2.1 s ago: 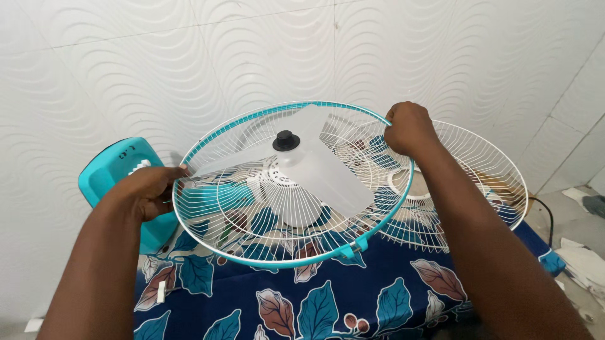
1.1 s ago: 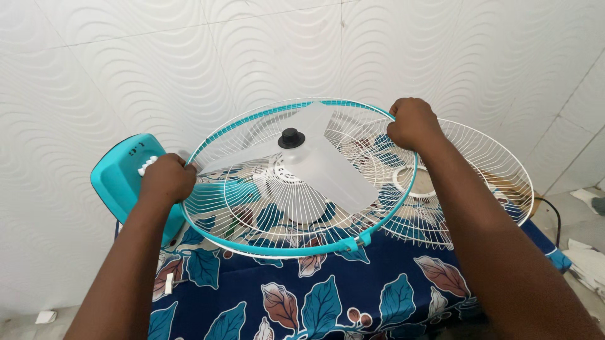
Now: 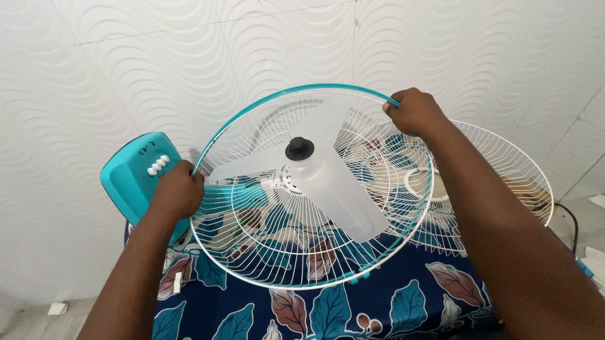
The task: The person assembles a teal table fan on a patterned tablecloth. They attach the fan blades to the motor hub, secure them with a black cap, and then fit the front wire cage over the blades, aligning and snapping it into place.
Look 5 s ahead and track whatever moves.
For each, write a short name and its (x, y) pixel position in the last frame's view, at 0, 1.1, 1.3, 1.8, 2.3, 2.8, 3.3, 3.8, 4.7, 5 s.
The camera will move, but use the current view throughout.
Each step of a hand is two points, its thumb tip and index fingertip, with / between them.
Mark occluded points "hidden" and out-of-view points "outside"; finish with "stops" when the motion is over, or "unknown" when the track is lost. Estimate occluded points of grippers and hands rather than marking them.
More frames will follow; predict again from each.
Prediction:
teal plastic rim ring: (312, 185) (310, 190) (310, 190) (309, 191) (308, 192) (310, 192) (305, 181) (290, 221) (284, 241) (251, 242)
green screwdriver: hidden hidden hidden hidden hidden hidden hidden (235, 235) (173, 286) (144, 338)
left hand: (201, 172)/(194, 175) (197, 169)/(196, 181) (198, 169)/(195, 180) (198, 169)/(195, 183) (200, 170)/(197, 184) (199, 167)/(206, 187) (178, 190)/(194, 197) (221, 259)/(213, 254) (147, 314)/(140, 314) outside
right hand: (383, 107)/(390, 108) (385, 103)/(384, 123) (385, 104)/(385, 126) (385, 107)/(386, 130) (383, 110)/(391, 120) (389, 109)/(392, 129) (419, 112)/(401, 131) (411, 152)/(403, 157) (363, 252)/(364, 255) (336, 277)/(334, 274)

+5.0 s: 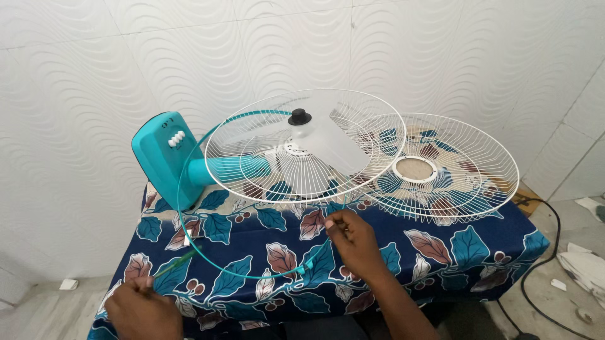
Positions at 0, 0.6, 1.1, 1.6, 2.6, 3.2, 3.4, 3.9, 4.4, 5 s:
teal plastic rim ring: (260, 194) (262, 196) (267, 183) stops
green screwdriver: (170, 267) (300, 248) (326, 241) (320, 244) (306, 240) (305, 234) (304, 235) (303, 237) (303, 236) (317, 243)
left hand: (144, 282)/(140, 285) (268, 242)/(265, 244) (289, 255)/(289, 240) (280, 254)/(285, 240) (272, 248)/(239, 236) (267, 240)/(263, 234) (267, 238)/(263, 234) (266, 241)/(266, 236) (271, 242)/(269, 238) (266, 240)/(269, 235)
right hand: (328, 225)/(327, 224) (296, 260)/(290, 241) (324, 248)/(323, 240) (319, 249)/(317, 240) (306, 245)/(305, 239) (305, 238)/(307, 233) (305, 238)/(306, 236) (305, 239)/(307, 237) (305, 238)/(308, 236) (316, 249)/(322, 232)

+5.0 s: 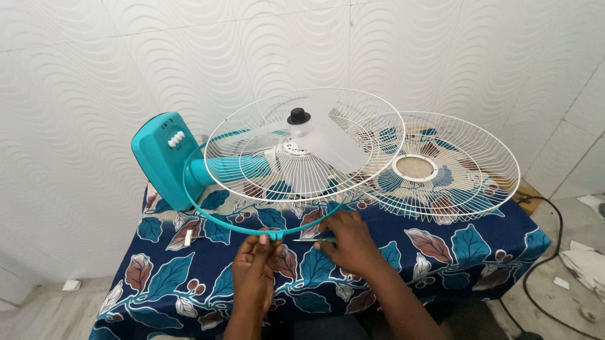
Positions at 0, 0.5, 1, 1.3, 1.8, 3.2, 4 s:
teal plastic rim ring: (265, 182) (265, 184) (251, 182) (274, 179) (310, 157) (305, 141) (306, 155)
left hand: (266, 238)/(268, 233) (242, 232)/(250, 229) (209, 209)/(213, 204) (215, 212)/(217, 209) (205, 177)/(213, 184) (212, 150)/(209, 158) (226, 132)/(218, 142)
right hand: (316, 246)/(321, 229) (329, 220)/(337, 202) (350, 191)/(344, 190) (361, 179)/(360, 169) (412, 136)/(410, 140) (395, 127)/(399, 121) (394, 139)/(408, 124)

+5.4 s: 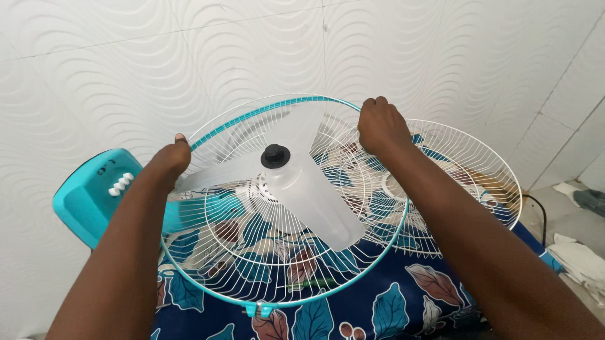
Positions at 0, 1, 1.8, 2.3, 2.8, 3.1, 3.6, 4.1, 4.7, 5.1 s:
teal table fan with blades and rear cage: (268, 185) (271, 188) (270, 192) (270, 192) (273, 195) (277, 200) (277, 198) (275, 197) (276, 201) (278, 203)
left hand: (180, 137)/(179, 162) (206, 119)/(203, 140) (199, 121)/(192, 133) (210, 114)/(204, 127) (212, 127)/(200, 131) (217, 130)/(202, 132) (211, 92)/(210, 118) (242, 88)/(238, 90) (222, 107)/(225, 95) (190, 146)/(188, 127)
right hand: (364, 132)/(372, 118) (358, 126)/(372, 114) (357, 126)/(369, 112) (358, 127)/(370, 114) (352, 126)/(363, 106) (314, 90)/(335, 96) (323, 100)/(336, 86) (322, 99)/(329, 86) (324, 105)/(330, 92) (350, 117)/(349, 96)

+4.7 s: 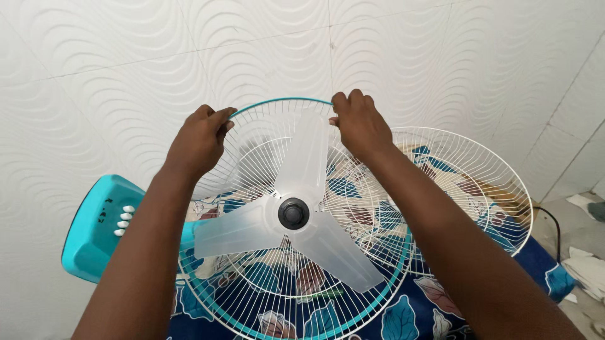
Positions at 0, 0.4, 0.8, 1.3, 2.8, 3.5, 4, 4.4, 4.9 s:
teal table fan with blades and rear cage: (285, 217) (286, 220) (287, 220) (288, 223) (286, 228) stops
teal plastic rim ring: (298, 219) (297, 223) (300, 219) (300, 219) (303, 239) (302, 220) (304, 233) stops
left hand: (231, 125)/(233, 112) (198, 164)/(196, 145) (181, 212)/(173, 191) (183, 254)/(177, 235) (180, 272)/(177, 270) (169, 255)/(164, 244) (177, 274)/(173, 265) (183, 281)/(175, 270) (212, 325)/(171, 307)
right hand: (333, 121)/(339, 107) (359, 133)/(358, 111) (380, 149)/(382, 119) (391, 167)/(394, 127) (406, 173)/(410, 167) (408, 158)/(406, 141) (410, 166)/(408, 152) (412, 178)/(413, 157) (424, 230)/(435, 199)

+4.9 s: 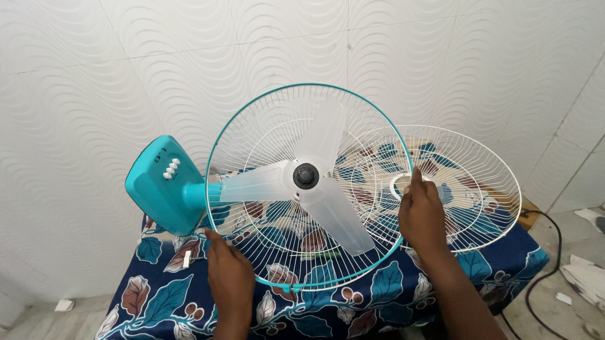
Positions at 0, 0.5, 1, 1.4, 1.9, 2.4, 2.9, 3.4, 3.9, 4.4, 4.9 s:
teal table fan with blades and rear cage: (297, 183) (297, 183) (297, 183) (297, 183) (294, 181) (290, 161) (286, 163) (287, 163) (287, 163) (289, 164) (288, 170)
teal plastic rim ring: (310, 185) (312, 186) (311, 184) (310, 183) (309, 183) (306, 158) (302, 161) (304, 161) (304, 162) (307, 162) (307, 174)
left hand: (233, 245)/(204, 228) (258, 263)/(224, 249) (302, 289)/(264, 256) (302, 290)/(277, 260) (293, 289)/(285, 274) (268, 243)/(276, 229) (265, 244)/(271, 226) (267, 244)/(267, 226) (237, 217)/(235, 209) (224, 198)/(202, 180) (222, 215)/(209, 194)
right hand: (407, 190)/(418, 167) (400, 229)/(420, 197) (387, 243)/(409, 213) (360, 269)/(363, 254) (359, 286)/(348, 273) (345, 235)/(338, 226) (342, 234)/(327, 227) (341, 240)/(332, 230) (341, 246)/(343, 230) (346, 242)/(348, 225) (382, 187)/(385, 160)

